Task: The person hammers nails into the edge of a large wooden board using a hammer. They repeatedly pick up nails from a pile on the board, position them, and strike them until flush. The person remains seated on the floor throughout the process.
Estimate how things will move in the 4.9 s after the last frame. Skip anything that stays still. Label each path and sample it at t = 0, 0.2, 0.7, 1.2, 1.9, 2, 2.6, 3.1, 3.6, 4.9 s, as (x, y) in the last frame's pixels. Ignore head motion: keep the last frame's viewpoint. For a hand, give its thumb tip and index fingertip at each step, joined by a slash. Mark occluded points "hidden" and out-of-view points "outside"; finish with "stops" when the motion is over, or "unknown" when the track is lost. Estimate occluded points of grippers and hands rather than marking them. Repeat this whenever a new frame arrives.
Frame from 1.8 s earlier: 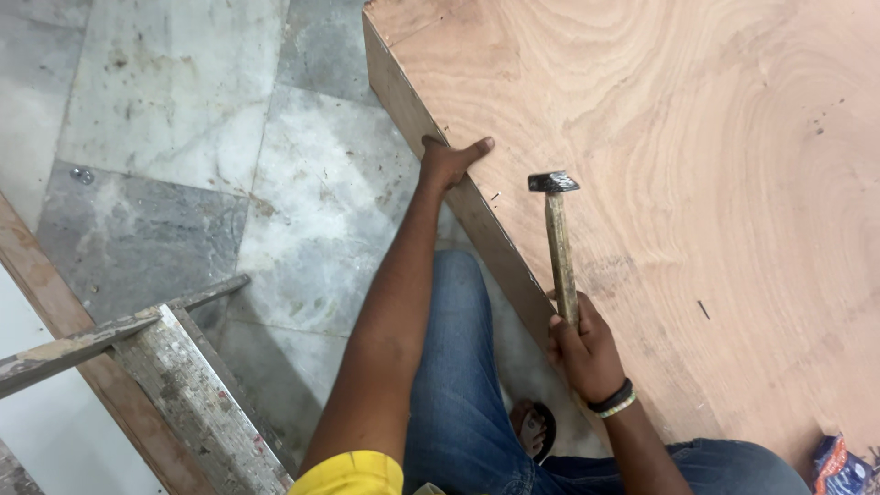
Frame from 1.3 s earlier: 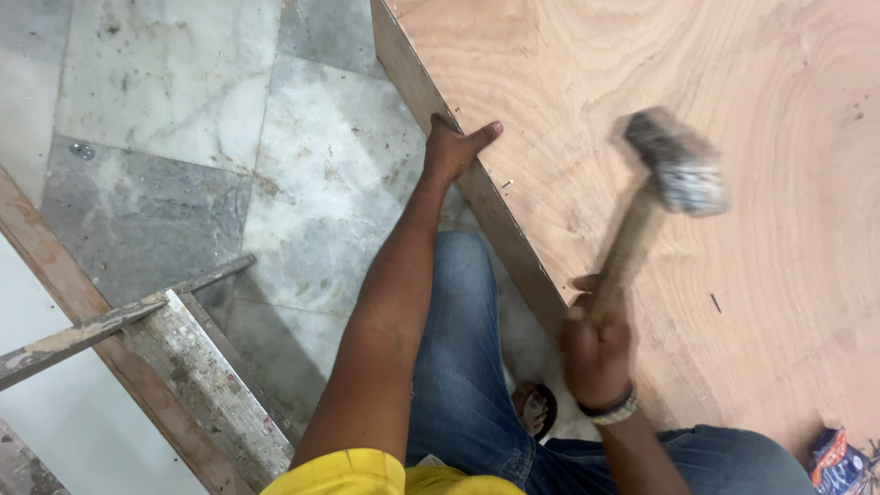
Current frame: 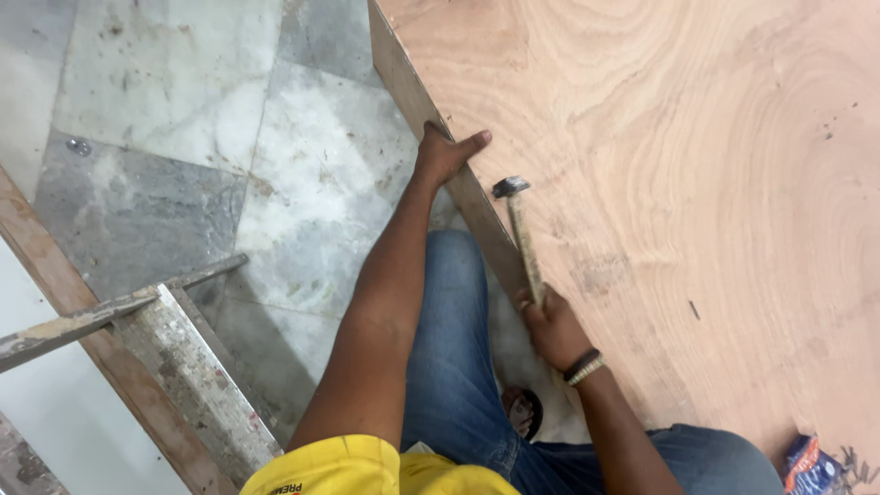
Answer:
wooden-handled hammer: (524, 241) (670, 197) (531, 237) (546, 211) (556, 223) (587, 230) (542, 221) (759, 364) (752, 334) (576, 217)
small dark nail: (693, 309) (693, 309) (693, 309) (693, 309) (693, 309) (693, 309) (693, 309) (693, 309) hidden (438, 96)
left hand: (487, 136)/(442, 123) (485, 137)/(442, 124) (487, 140)/(441, 130) (482, 143)/(439, 132) (480, 146)/(431, 138) (478, 146)/(433, 139) (433, 145)/(387, 130) (632, 303)/(642, 269) (677, 281)/(679, 269) (426, 103)/(434, 95)
right hand: (538, 296)/(531, 295) (585, 291)/(578, 278) (533, 305)/(530, 300) (554, 296)/(547, 289) (554, 301)/(548, 302) (547, 292)/(542, 289) (551, 266)/(549, 274) (711, 342)/(707, 345) (708, 325)/(698, 324) (561, 270)/(553, 269)

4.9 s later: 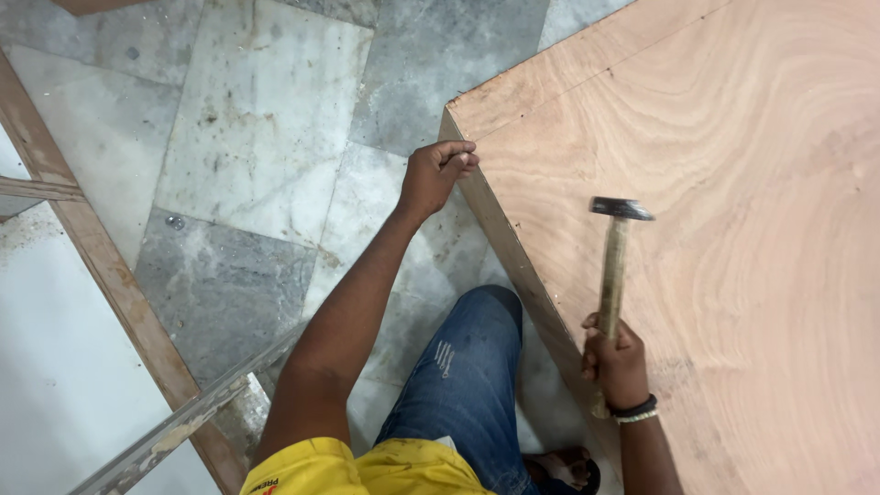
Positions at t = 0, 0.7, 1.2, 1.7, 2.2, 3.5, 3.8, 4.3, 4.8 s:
wooden-handled hammer: (613, 275) (556, 251) (538, 207) (522, 191) (526, 190) (520, 204) (591, 197) (511, 212) (505, 206)
small dark nail: (470, 155) (470, 133) (472, 140) (477, 143) (483, 151) (467, 173) stops
left hand: (463, 155)/(472, 147) (470, 138)/(471, 136) (473, 143)/(472, 142) (477, 149)/(475, 145) (482, 158)/(480, 153) (465, 116)/(455, 100) (470, 122)/(467, 115) (470, 122)/(466, 115) (468, 135)/(465, 129)
right hand: (593, 330)/(586, 327) (549, 302)/(542, 298) (541, 271)/(541, 241) (529, 255)/(532, 229) (532, 258)/(539, 229) (526, 268)/(521, 252) (543, 265)/(536, 250) (532, 264)/(525, 260) (519, 300)/(511, 288)

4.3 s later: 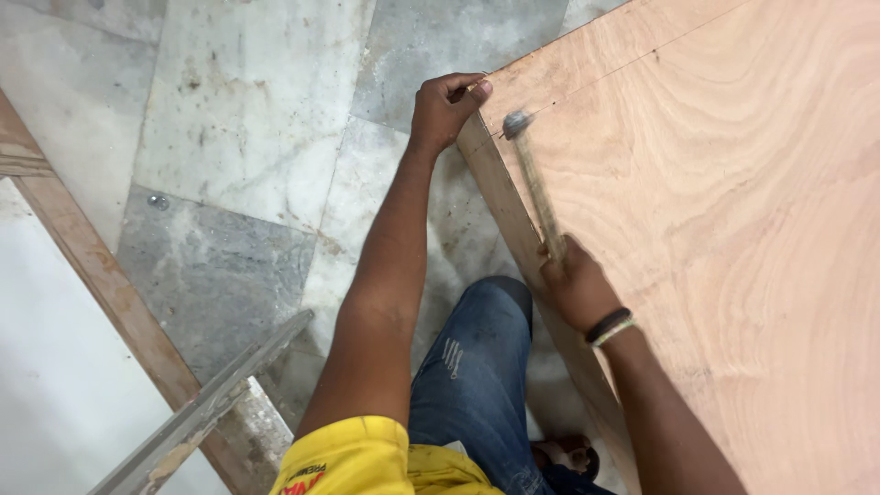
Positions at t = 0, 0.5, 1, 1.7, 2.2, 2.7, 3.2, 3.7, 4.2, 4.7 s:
wooden-handled hammer: (536, 193) (530, 185) (764, 193) (544, 176) (551, 216) (551, 217) (640, 275) (811, 404) (814, 413) (867, 434)
left hand: (489, 87)/(483, 79) (485, 102)/(481, 96) (485, 111)/(480, 104) (474, 102)/(472, 96) (473, 107)/(469, 103) (465, 100)/(461, 116) (482, 125)/(466, 110) (664, 342)/(668, 289) (722, 325)/(755, 273) (712, 334)/(681, 281)
right hand: (558, 252)/(549, 247) (542, 291)/(532, 277) (585, 275)/(576, 267) (538, 277)/(530, 272) (549, 265)/(539, 255) (553, 273)/(546, 270) (639, 342)/(631, 344) (771, 451)/(790, 438) (797, 463)/(818, 458) (838, 483)/(821, 489)

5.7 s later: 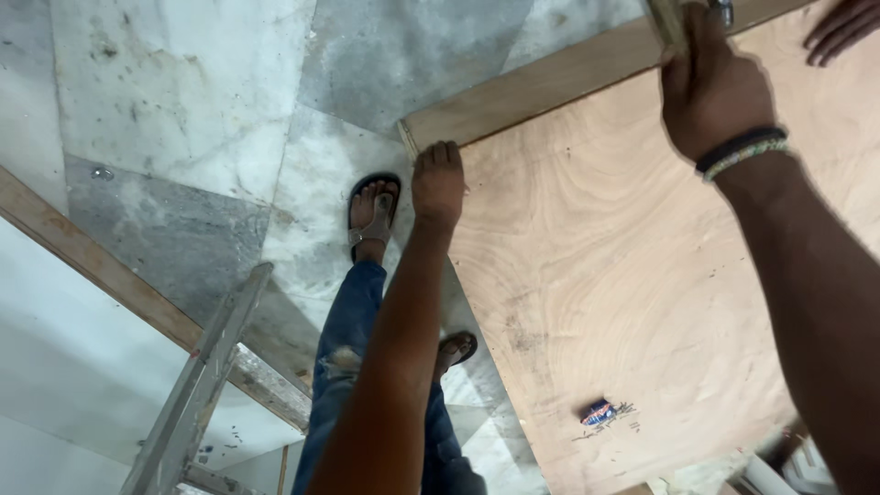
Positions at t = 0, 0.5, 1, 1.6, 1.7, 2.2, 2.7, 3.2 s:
wooden-handled hammer: (665, 21) (569, 25) outside outside outside outside outside outside
left hand: (462, 181)/(446, 146) (448, 221)/(427, 185) (368, 422)/(372, 407) outside outside outside outside outside
right hand: (666, 73)/(686, 26) (599, 95)/(613, 74) outside outside outside outside outside outside

